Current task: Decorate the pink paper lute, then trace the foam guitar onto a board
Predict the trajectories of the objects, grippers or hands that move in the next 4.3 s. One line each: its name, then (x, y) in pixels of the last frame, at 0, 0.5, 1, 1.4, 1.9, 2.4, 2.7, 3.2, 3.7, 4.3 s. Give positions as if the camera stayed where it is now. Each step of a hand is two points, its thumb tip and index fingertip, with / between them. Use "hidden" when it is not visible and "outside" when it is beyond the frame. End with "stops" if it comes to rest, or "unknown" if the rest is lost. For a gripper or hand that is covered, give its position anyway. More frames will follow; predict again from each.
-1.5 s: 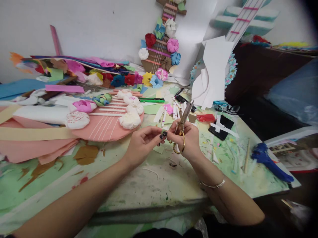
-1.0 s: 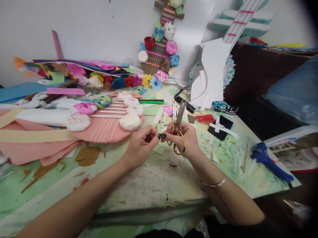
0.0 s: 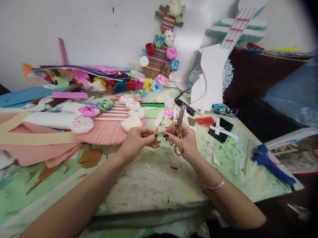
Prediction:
gold-handled scissors: (178, 130) (177, 129) (170, 137) (166, 138) (165, 139) (165, 138) (165, 138) (165, 139) (166, 139) (169, 136)
small green paper leaf piece: (160, 136) (161, 132) (156, 130) (156, 129) (156, 129) (155, 129) (154, 129) stops
left hand: (160, 136)/(159, 137) (161, 136)/(160, 137) (155, 130)/(154, 129) (157, 130)/(154, 130) (156, 131)/(154, 131) (155, 131)/(152, 131) (155, 131)/(153, 132) (154, 132)/(152, 132) stops
right hand: (163, 136)/(169, 132) (163, 134)/(170, 133) (158, 140)/(168, 139) (153, 144)/(165, 143) (153, 143)/(166, 144) (154, 143)/(166, 144) (154, 144)/(166, 144) (155, 147)/(170, 146) (155, 148)/(172, 147) (157, 144)/(170, 145)

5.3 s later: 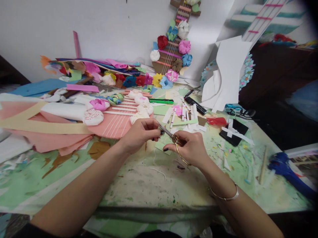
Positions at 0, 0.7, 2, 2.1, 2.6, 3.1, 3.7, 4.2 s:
gold-handled scissors: (174, 138) (178, 134) (174, 138) (174, 138) (179, 133) (174, 137) stops
left hand: (162, 135)/(161, 133) (164, 132)/(161, 130) (164, 135)/(164, 132) (164, 135)/(164, 133) (164, 133)/(161, 138) (161, 134)/(162, 138) (162, 133)/(161, 138) (159, 135)/(159, 140)
right hand: (163, 147)/(177, 146) (167, 141)/(178, 142) (163, 146)/(178, 146) (163, 146)/(178, 146) (168, 139)/(177, 139) (163, 146)/(173, 140) (164, 145)/(177, 144) (165, 147)/(176, 144)

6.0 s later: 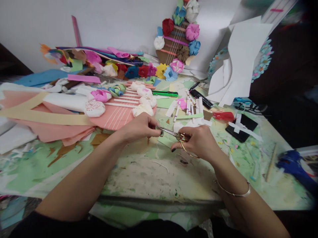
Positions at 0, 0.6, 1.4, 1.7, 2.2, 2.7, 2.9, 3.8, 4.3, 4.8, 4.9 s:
gold-handled scissors: (178, 136) (182, 132) (178, 137) (178, 137) (179, 138) (187, 124) (189, 122) (190, 126) (180, 132) stops
small green paper leaf piece: (163, 131) (162, 131) (164, 134) (163, 135) (163, 135) (165, 132) (169, 128) (169, 117) (170, 120) stops
left hand: (159, 134)/(160, 138) (159, 135)/(159, 138) (158, 138)/(159, 141) (159, 139)/(157, 141) (159, 140)/(154, 142) (162, 135)/(160, 139) (168, 131)/(169, 137) (172, 124)/(169, 124) (173, 126)/(171, 129) stops
right hand: (170, 145)/(185, 142) (173, 139)/(188, 139) (170, 147)/(182, 142) (170, 146)/(181, 142) (170, 146)/(185, 144) (177, 130)/(189, 132) (178, 125)/(189, 129) (182, 126)/(186, 134) (171, 140)/(181, 141) (170, 140)/(184, 143) (170, 141)/(184, 143)

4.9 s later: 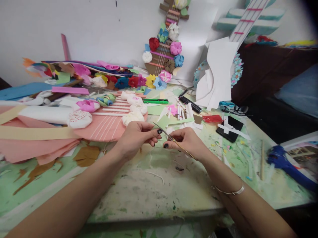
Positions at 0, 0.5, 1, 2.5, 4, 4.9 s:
small green paper leaf piece: (161, 126) (162, 126) (163, 123) (159, 123) (160, 124) (157, 121)
left hand: (164, 132)/(161, 135) (165, 132)/(162, 135) (163, 126)/(161, 126) (159, 123)/(158, 125) (161, 125)/(158, 127) (157, 122)/(154, 124)
right hand: (162, 146)/(178, 148) (162, 148)/(179, 147) (162, 150)/(181, 147) (166, 138)/(171, 145) (161, 139)/(175, 149) (164, 138)/(174, 148)

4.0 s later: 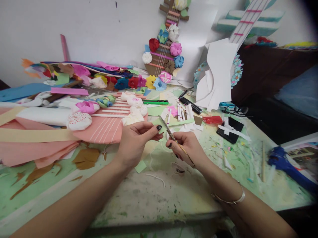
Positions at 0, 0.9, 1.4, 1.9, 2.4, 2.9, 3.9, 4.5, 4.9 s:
gold-handled scissors: (172, 137) (172, 137) (171, 138) (171, 137) (170, 137) (171, 136) (168, 138) (168, 139) (180, 129)
right hand: (162, 142)/(176, 151) (165, 141)/(175, 151) (164, 141)/(175, 152) (164, 140)/(175, 151) (165, 140)/(175, 150) (163, 140)/(171, 148) (158, 143)/(174, 151) (157, 144)/(176, 151) (179, 134)/(180, 130)

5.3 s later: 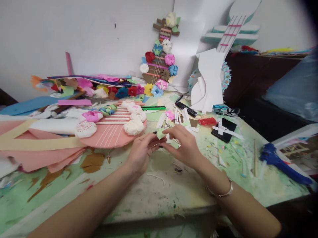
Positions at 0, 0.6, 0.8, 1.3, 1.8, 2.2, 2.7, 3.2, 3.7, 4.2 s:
small green paper leaf piece: (160, 134) (164, 135) (166, 133) (165, 134) (165, 134) (165, 134) (165, 135) (166, 139) (166, 140) (164, 142)
left hand: (159, 133)/(162, 135) (162, 134)/(160, 130) (164, 137)/(162, 133) (163, 138)/(161, 138) (165, 139)/(160, 138) (165, 139)/(159, 137) (166, 139)/(158, 137) (165, 142)/(152, 143) (163, 142)/(156, 143) (164, 142)/(153, 139)
right hand: (165, 139)/(165, 133) (171, 136)/(166, 137) (171, 135)/(169, 133) (169, 135)/(170, 134) (169, 135)/(170, 133) (168, 136)/(169, 133) (166, 138)/(166, 136) (171, 142)/(172, 143) (172, 136)/(172, 141) (188, 123)/(185, 126)

